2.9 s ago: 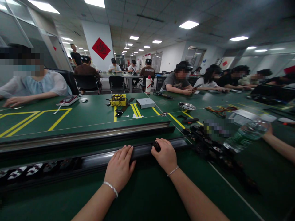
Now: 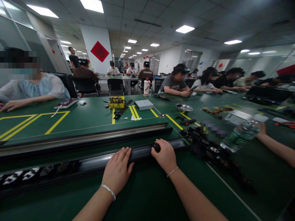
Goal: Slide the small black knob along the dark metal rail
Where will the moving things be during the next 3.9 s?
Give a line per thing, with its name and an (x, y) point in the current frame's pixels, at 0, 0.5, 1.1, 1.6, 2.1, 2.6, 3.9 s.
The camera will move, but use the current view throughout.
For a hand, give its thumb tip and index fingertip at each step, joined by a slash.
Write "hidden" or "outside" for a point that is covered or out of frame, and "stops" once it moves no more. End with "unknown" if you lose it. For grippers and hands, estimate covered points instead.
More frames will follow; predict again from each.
left hand: (132, 162)/(132, 150) (132, 162)/(131, 150) (132, 162)/(131, 149) (132, 163)/(132, 150) (140, 162)/(141, 149) (146, 161)/(147, 148) (145, 161)/(147, 149)

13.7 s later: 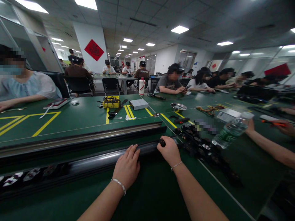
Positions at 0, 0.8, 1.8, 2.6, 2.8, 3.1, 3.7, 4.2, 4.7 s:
right hand: (161, 143)/(160, 139) (161, 143)/(161, 139) (162, 142)/(162, 137) (163, 143)/(163, 139) (163, 143)/(163, 139) (163, 143)/(163, 139) (164, 142)/(164, 137) stops

